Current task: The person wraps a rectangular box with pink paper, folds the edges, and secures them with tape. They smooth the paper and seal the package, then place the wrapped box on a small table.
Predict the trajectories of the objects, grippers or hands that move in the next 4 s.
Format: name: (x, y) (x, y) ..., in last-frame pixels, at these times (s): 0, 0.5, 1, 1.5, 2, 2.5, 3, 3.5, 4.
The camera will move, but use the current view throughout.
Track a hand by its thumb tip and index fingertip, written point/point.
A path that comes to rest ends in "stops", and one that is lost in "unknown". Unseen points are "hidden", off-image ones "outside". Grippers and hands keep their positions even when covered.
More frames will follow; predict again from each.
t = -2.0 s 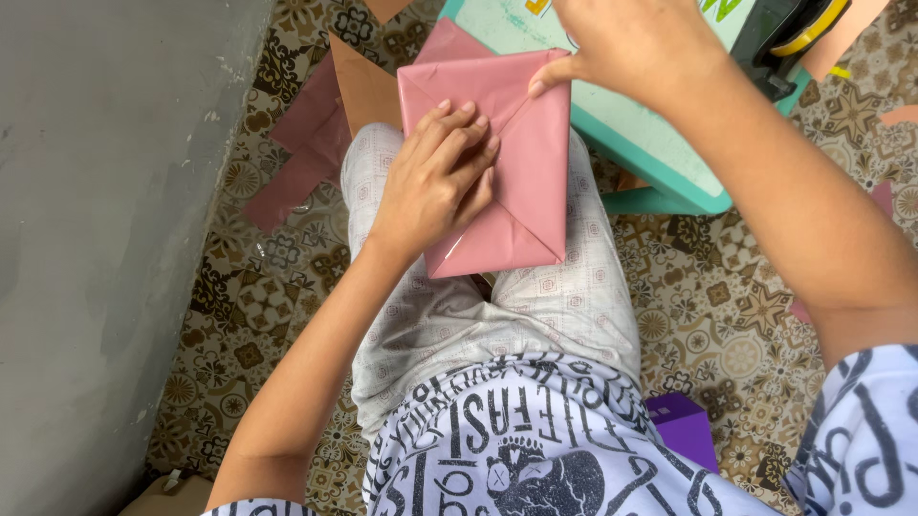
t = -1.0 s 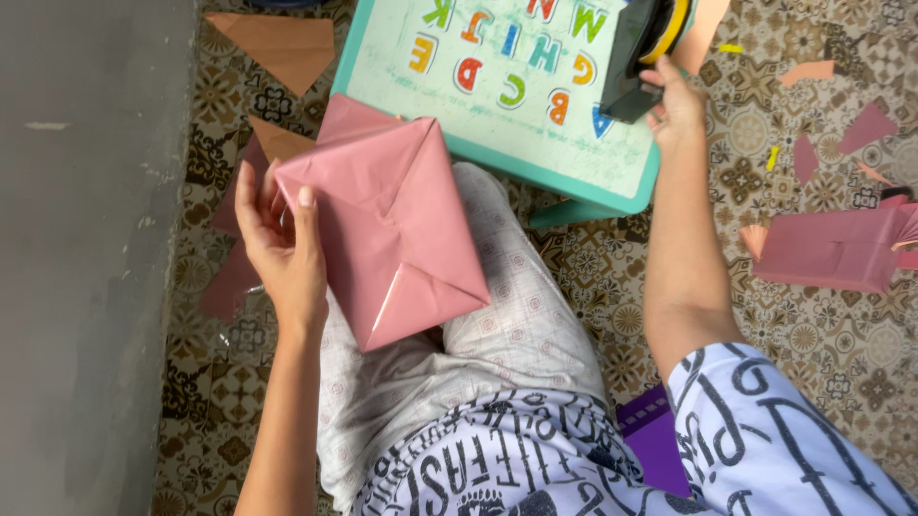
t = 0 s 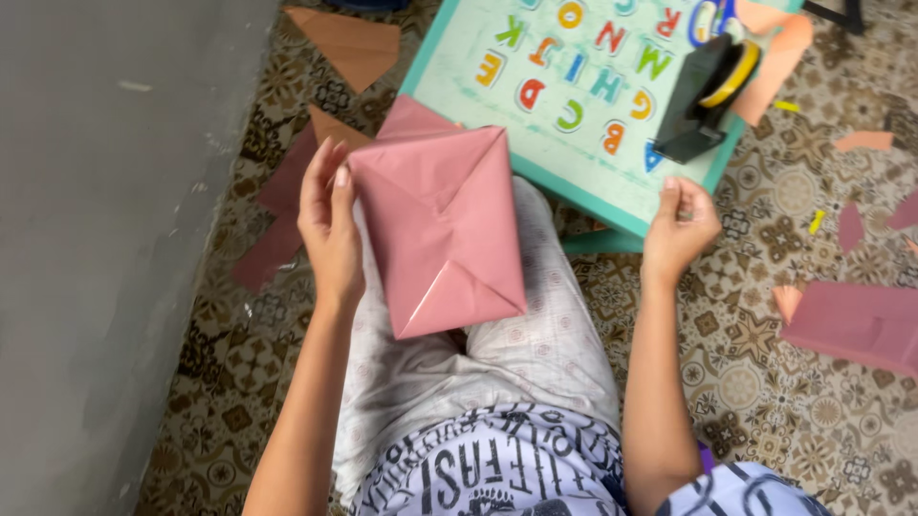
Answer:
box wrapped in pink paper: (440, 226) (438, 206) (438, 206) (440, 203) (442, 205) (442, 205) (442, 207) (450, 207) (435, 170)
strip of clear tape: (670, 172) (422, 266) (413, 170) (417, 166) (419, 169) (410, 166) (407, 166) (415, 165) hidden
left hand: (342, 172)/(328, 138) (399, 273)/(425, 205) (375, 162)/(384, 142) (380, 139)/(390, 122) (378, 141)/(389, 118) (369, 137)/(372, 94) (374, 127)/(359, 104) (367, 129)/(366, 119) (353, 186)/(348, 139)
right hand: (672, 183)/(670, 183) (429, 262)/(427, 254) (450, 207)/(441, 184) (448, 185)/(493, 157) (444, 183)/(487, 151) (440, 184)/(487, 132) (447, 187)/(506, 134) (474, 194)/(527, 145) (581, 141)/(505, 134)

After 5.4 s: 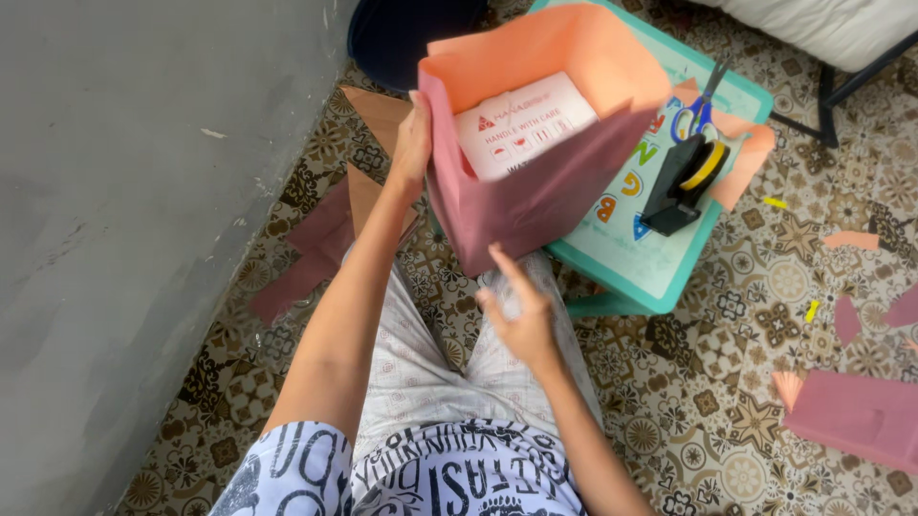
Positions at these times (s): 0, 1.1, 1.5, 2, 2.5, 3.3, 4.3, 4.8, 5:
left hand: (419, 97)/(447, 99) (505, 135)/(487, 77) (501, 147)/(503, 103) (472, 155)/(479, 118) (466, 214)/(475, 192) (468, 196)/(449, 180) (505, 217)/(513, 190) (509, 219)/(525, 202) (514, 208)/(514, 188)
right hand: (494, 286)/(517, 246) (589, 137)/(593, 95) (558, 150)/(564, 99) (591, 148)/(587, 116) (583, 234)/(612, 156) (541, 185)/(553, 171) (585, 214)/(578, 194) (594, 218)/(587, 185) (607, 208)/(617, 172)

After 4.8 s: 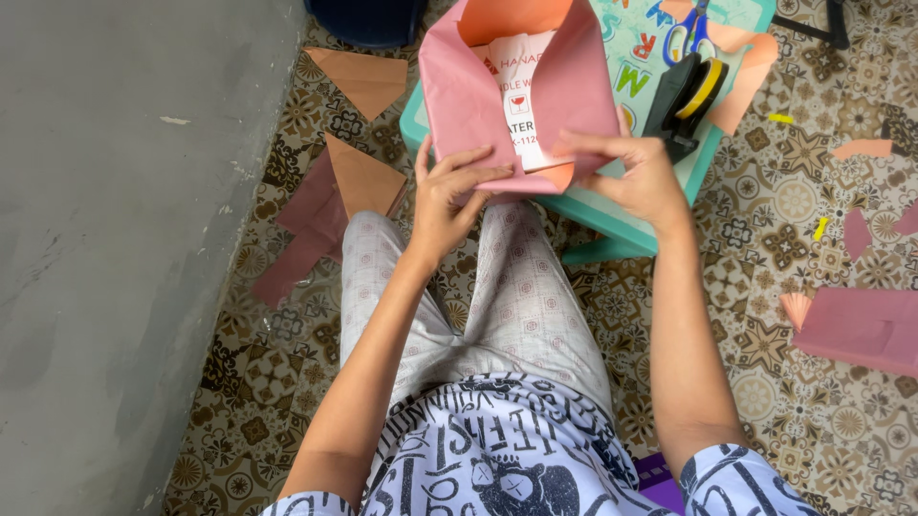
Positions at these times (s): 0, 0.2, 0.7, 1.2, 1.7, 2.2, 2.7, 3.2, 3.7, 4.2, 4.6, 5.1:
left hand: (491, 191)/(505, 171) (494, 179)/(492, 156) (501, 174)/(498, 160) (514, 172)/(485, 132) (482, 184)/(487, 174) (491, 158)/(480, 148) (494, 149)/(499, 147) (510, 153)/(497, 139) (529, 162)/(529, 136) (549, 158)/(567, 131) (417, 76)/(397, 35) (440, 45)/(438, 32)
right hand: (582, 180)/(571, 145) (594, 168)/(603, 127) (581, 163)/(581, 155) (566, 161)/(576, 118) (585, 174)/(575, 157) (569, 146)/(572, 127) (568, 135)/(567, 139) (564, 141)/(576, 127) (557, 144)/(564, 141) (571, 144)/(566, 144) (625, 73)/(623, 64) (574, 52)/(571, 30)

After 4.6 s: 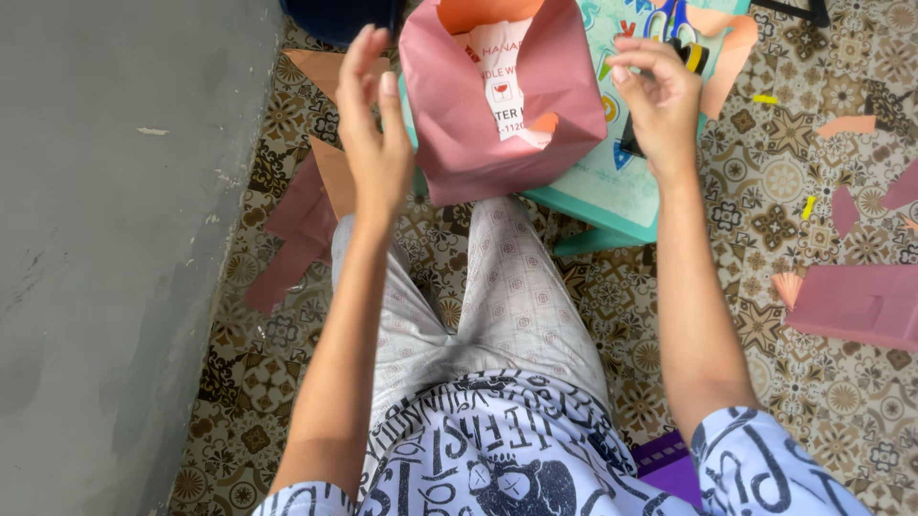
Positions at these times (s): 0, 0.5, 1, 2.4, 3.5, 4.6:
box wrapped in pink paper: (502, 97) (504, 92) (517, 75) (525, 77) (525, 77) (519, 82)
left hand: (404, 84)/(382, 44) (426, 50)/(423, 37) (476, 24)/outside (492, 6)/outside (470, 78)/(470, 25) (470, 110)/(492, 25)
right hand: (612, 71)/(609, 62) (560, 51)/(556, 29) (558, 48)/(563, 24) (604, 24)/outside (568, 85)/(574, 38) (537, 100)/(556, 42)

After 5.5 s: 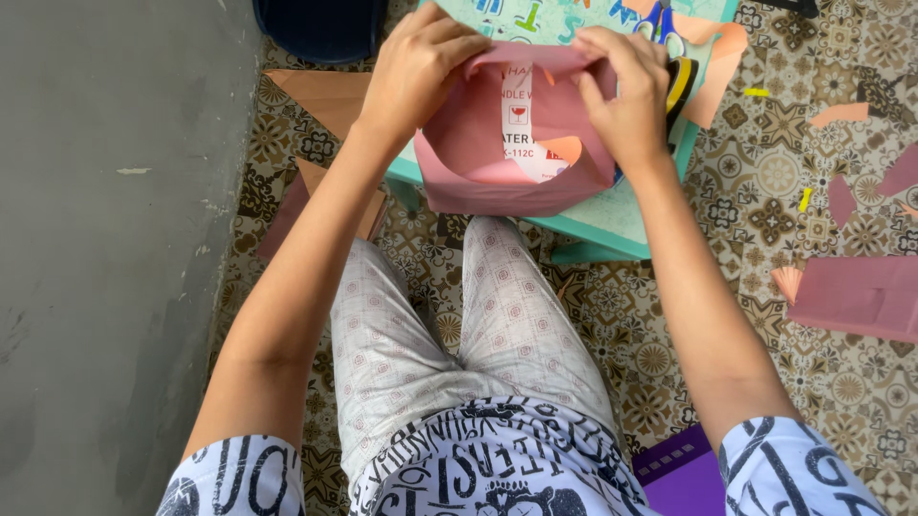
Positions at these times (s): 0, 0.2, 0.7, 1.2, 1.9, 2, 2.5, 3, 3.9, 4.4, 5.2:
box wrapped in pink paper: (516, 126) (516, 123) (521, 115) (521, 136) (518, 126) (516, 120) (519, 131) (533, 125) (540, 119) (532, 122) (512, 129)
strip of clear tape: hidden hidden hidden hidden hidden hidden hidden hidden (651, 171) (644, 188) (534, 121)
left hand: (467, 69)/(488, 29) (449, 78)/(478, 18) (474, 40)/(473, 9) (477, 93)/(487, 76) (459, 58)/(463, 16) (453, 48)/(444, 16) (504, 144)/(503, 75) (522, 174)/(553, 123) (525, 162)/(551, 120) (524, 168)/(550, 120) (519, 176)/(517, 63)
right hand: (580, 74)/(585, 39) (593, 61)/(590, 30) (585, 55)/(591, 37) (592, 89)/(591, 76) (582, 66)/(583, 37) (588, 66)/(608, 44) (537, 187)/(542, 95) (702, 111)/(697, 110) (647, 177)/(644, 180) (650, 191)/(650, 187) (539, 129)/(536, 137)

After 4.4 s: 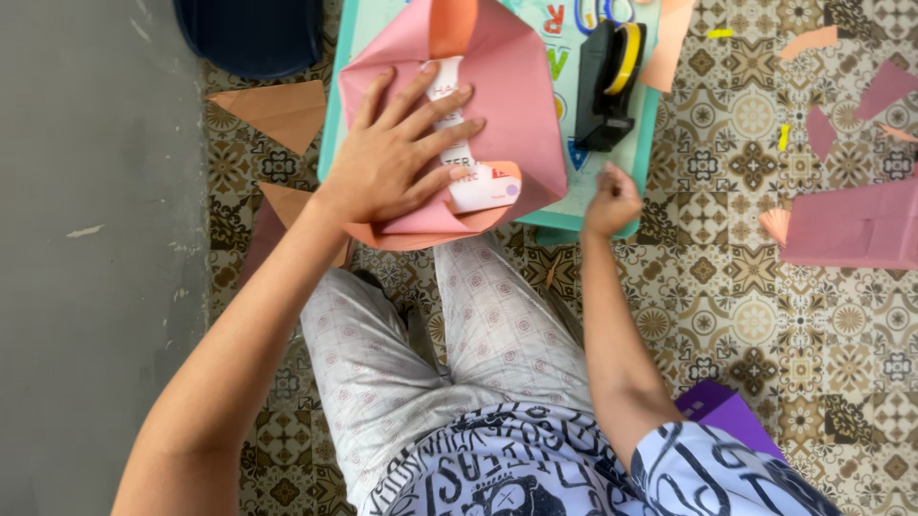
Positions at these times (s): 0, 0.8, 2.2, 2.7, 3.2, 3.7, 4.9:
box wrapped in pink paper: (453, 123) (434, 134) (438, 132) (437, 133) (434, 133) (443, 127) (460, 126)
strip of clear tape: (607, 159) (465, 118) (464, 136) (466, 138) (462, 138) hidden hidden
left hand: (460, 170)/(478, 115) (460, 178)/(430, 62) (453, 171)/(460, 106) (453, 169)/(459, 103) (456, 183)/(454, 98) (327, 114)/(365, 67) (408, 193)/(403, 88)
right hand: (613, 161)/(613, 158) (470, 126)/(471, 134) (465, 122)/(472, 140) (461, 125)/(484, 153) (468, 163)/(500, 167) (657, 93)/(652, 92) (609, 141)/(608, 137)

